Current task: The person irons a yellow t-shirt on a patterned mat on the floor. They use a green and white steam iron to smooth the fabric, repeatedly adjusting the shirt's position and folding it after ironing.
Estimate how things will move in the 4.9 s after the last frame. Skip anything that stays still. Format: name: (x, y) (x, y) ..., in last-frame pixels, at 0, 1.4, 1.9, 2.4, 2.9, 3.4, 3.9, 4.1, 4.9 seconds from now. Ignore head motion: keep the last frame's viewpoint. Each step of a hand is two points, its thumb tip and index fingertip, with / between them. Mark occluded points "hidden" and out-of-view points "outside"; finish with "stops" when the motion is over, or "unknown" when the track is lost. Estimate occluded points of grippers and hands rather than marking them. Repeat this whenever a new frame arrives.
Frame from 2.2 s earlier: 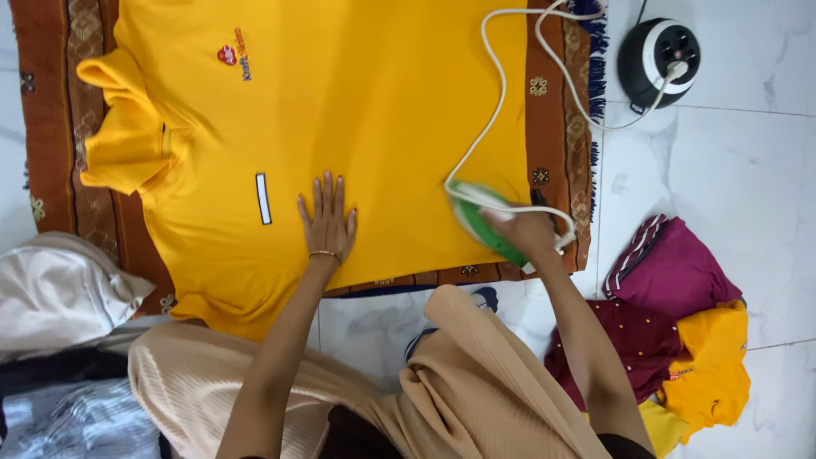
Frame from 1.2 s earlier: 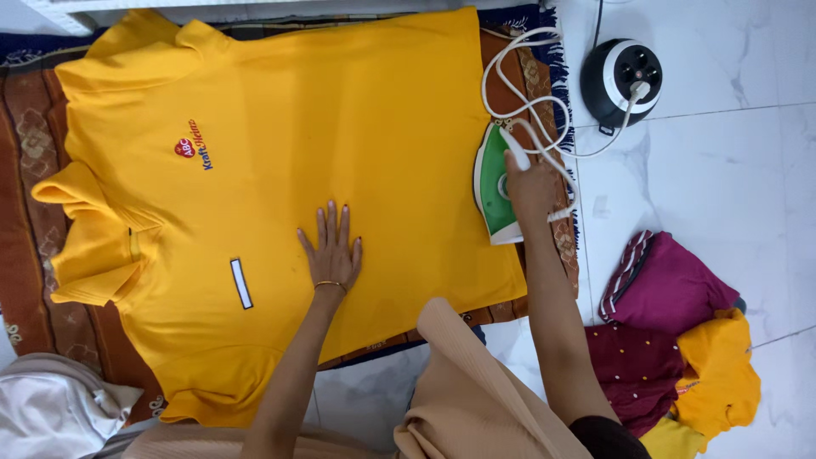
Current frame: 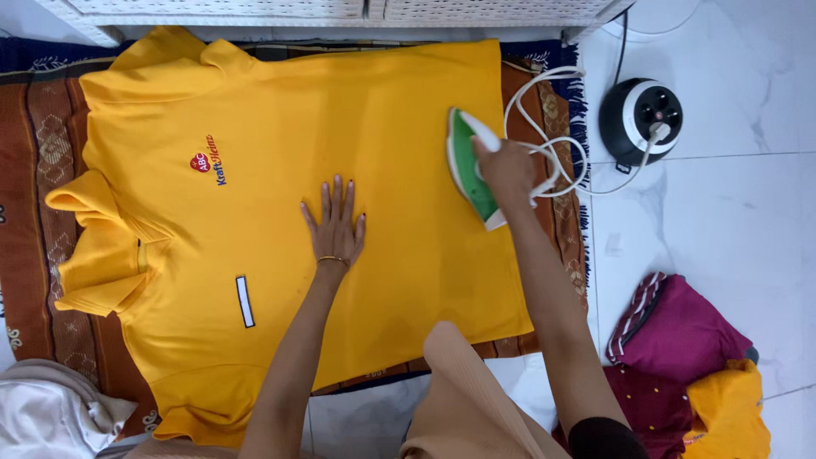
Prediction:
green and white steam iron: (477, 166) (378, 157) (336, 108) (280, 138) (194, 149) (186, 155) (155, 150) (153, 141) (204, 115)
left hand: (361, 216)/(349, 184) (330, 208)/(305, 178) (256, 219)/(225, 192) (242, 221)/(193, 204) (231, 221)/(187, 209) (106, 191)/(80, 174) (92, 197)/(88, 197) (95, 196)/(88, 198) (238, 251)/(198, 235)
right hand: (470, 143)/(495, 159) (371, 167)/(387, 141) (315, 105)/(343, 86) (261, 144)/(281, 121) (164, 150)/(192, 127) (164, 159)/(182, 131) (131, 150)/(153, 122) (118, 139)/(154, 115) (173, 112)/(205, 88)

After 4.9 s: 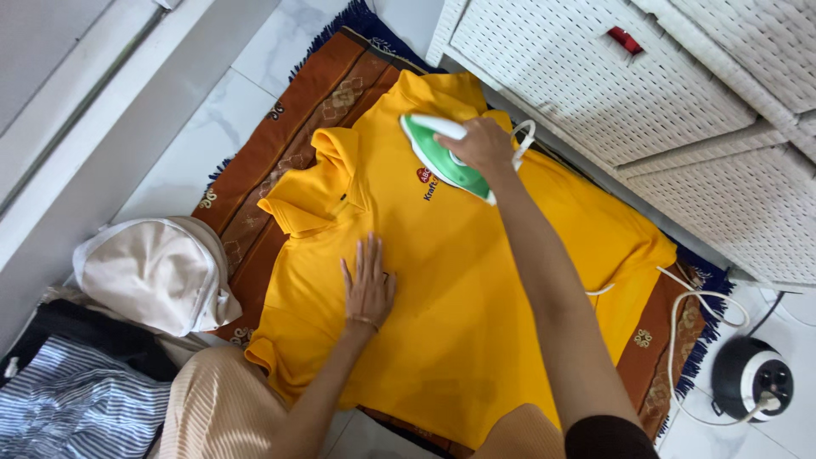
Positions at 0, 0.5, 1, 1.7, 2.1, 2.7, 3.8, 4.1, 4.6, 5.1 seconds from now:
green and white steam iron: (450, 157) (452, 221) (399, 231) (439, 301) (546, 403) (679, 454) outside outside outside outside
left hand: (390, 268)/(375, 235) (370, 259)/(362, 230) (331, 222)/(322, 222) (327, 219)/(319, 215) (440, 337)/(446, 305) (486, 380)/(501, 348) (487, 380)/(504, 351) (482, 374)/(500, 347) (521, 404)/(552, 386) (346, 348)/(309, 317)
right hand: (436, 143)/(464, 140) (448, 212)/(470, 201) (396, 216)/(421, 208) (429, 262)/(447, 251) (521, 339)/(542, 349) (643, 400)/(658, 428) outside outside (658, 426)/(679, 429) outside

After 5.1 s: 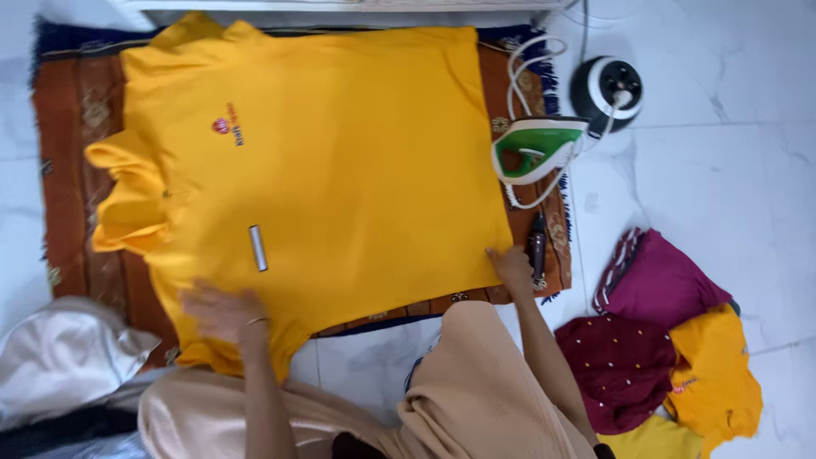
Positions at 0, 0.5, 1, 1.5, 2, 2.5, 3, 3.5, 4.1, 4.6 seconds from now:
yellow polo t-shirt with logo and name patch: (312, 179) (339, 173) (395, 367) (337, 185) (335, 180) outside (310, 115) (338, 156) (336, 168) (332, 171)
left hand: (253, 287)/(200, 285) (174, 310)/(172, 310) outside (20, 53)/(33, 51) (233, 286)/(195, 298) outside outside (195, 284)/(182, 306) (224, 320)/(206, 301) (272, 323)/(262, 302)
right hand: (484, 249)/(508, 251) (578, 188)/(538, 167) (702, 179)/(661, 142) (547, 34)/(525, 32) (479, 235)/(506, 229) outside (597, 109)/(591, 118) (508, 223)/(524, 221) (451, 236)/(455, 213) (380, 293)/(379, 279)

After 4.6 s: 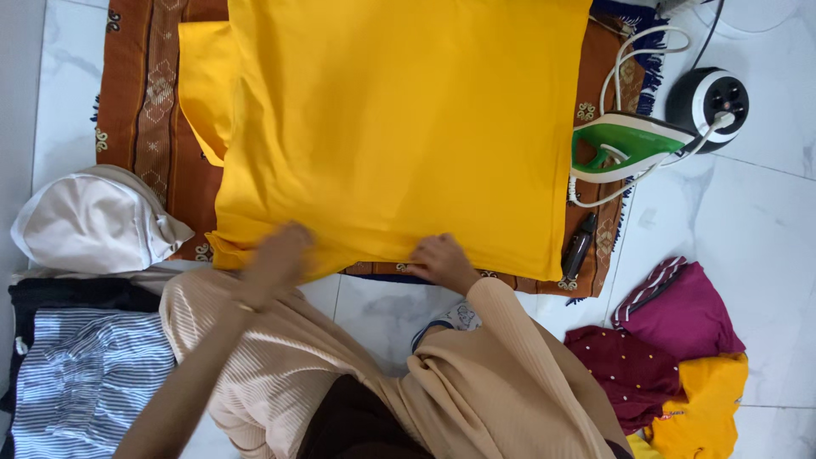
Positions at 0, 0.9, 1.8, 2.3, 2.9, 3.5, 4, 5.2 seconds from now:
green and white steam iron: (625, 145) (625, 145) (625, 145) (625, 145) (639, 146) (533, 161) (567, 104) (472, 31)
left hand: (305, 265)/(300, 242) (239, 145)/(223, 174) (342, 279)/(348, 261) (327, 280)/(337, 271) (421, 173)/(422, 143) (434, 152)/(430, 116) (459, 112)/(458, 75) (370, 91)/(357, 54)
right hand: (414, 266)/(418, 253) (399, 261)/(398, 249) (554, 230)/(574, 234) (561, 234)/(574, 246) (610, 167)/(631, 157) (539, 145)/(560, 150) (567, 90)/(591, 86) (467, 32)/(482, 12)

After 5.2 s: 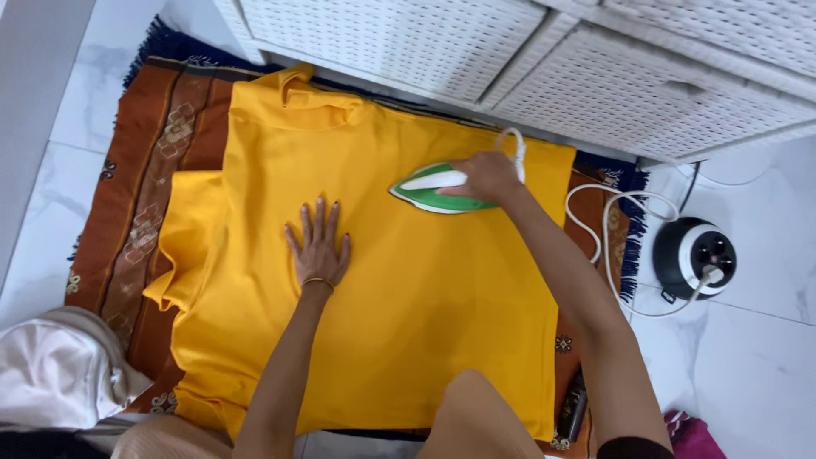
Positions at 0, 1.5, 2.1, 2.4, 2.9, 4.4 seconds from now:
green and white steam iron: (446, 187) (308, 161) (285, 144) (327, 195) (321, 251) (252, 317)
left hand: (345, 237)/(334, 204) (244, 165)/(230, 164) (225, 155)/(222, 155) (226, 150)/(219, 149) (217, 274)/(175, 285) (220, 341)/(190, 332)
right hand: (440, 193)/(455, 171) (296, 158)/(312, 133) (264, 136)/(290, 125) (303, 188)/(329, 177) (300, 252)/(322, 232) (247, 321)/(253, 303)

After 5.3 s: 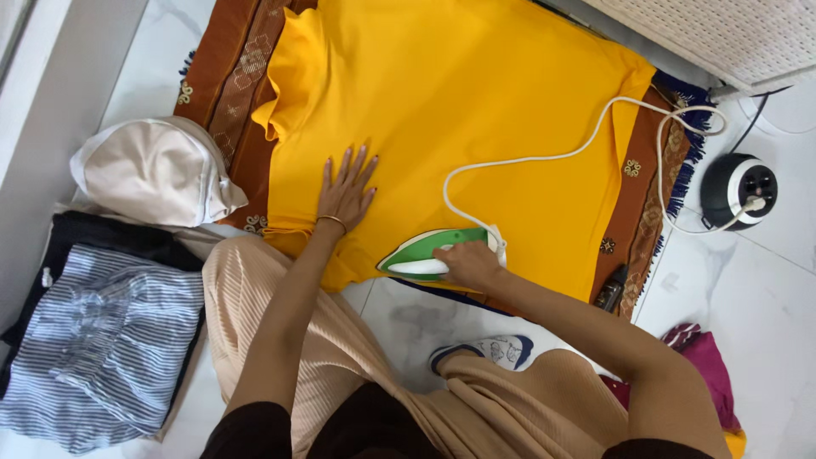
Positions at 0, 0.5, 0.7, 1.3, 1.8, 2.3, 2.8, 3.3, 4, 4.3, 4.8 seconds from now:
green and white steam iron: (436, 255) (485, 270) (525, 261) (602, 294) (614, 267) (676, 330) (806, 413) outside (701, 222) (688, 214) (692, 208)
left hand: (373, 191)/(375, 159) (380, 200)/(386, 169) (427, 221)/(439, 193) (467, 246)/(477, 217) (476, 244)/(487, 217) (593, 267)/(610, 250) (607, 255)/(647, 253) (594, 244)/(624, 239) (570, 241)/(594, 236) (559, 240)/(582, 236) (508, 232)/(529, 220)
right hand: (443, 275)/(439, 256) (491, 281)/(488, 258) (524, 275)/(525, 257) (610, 294)/(613, 292) (623, 267)/(628, 271) (675, 313)/(678, 322) outside outside (671, 233)/(707, 229) (668, 230)/(700, 221) (671, 240)/(693, 241)

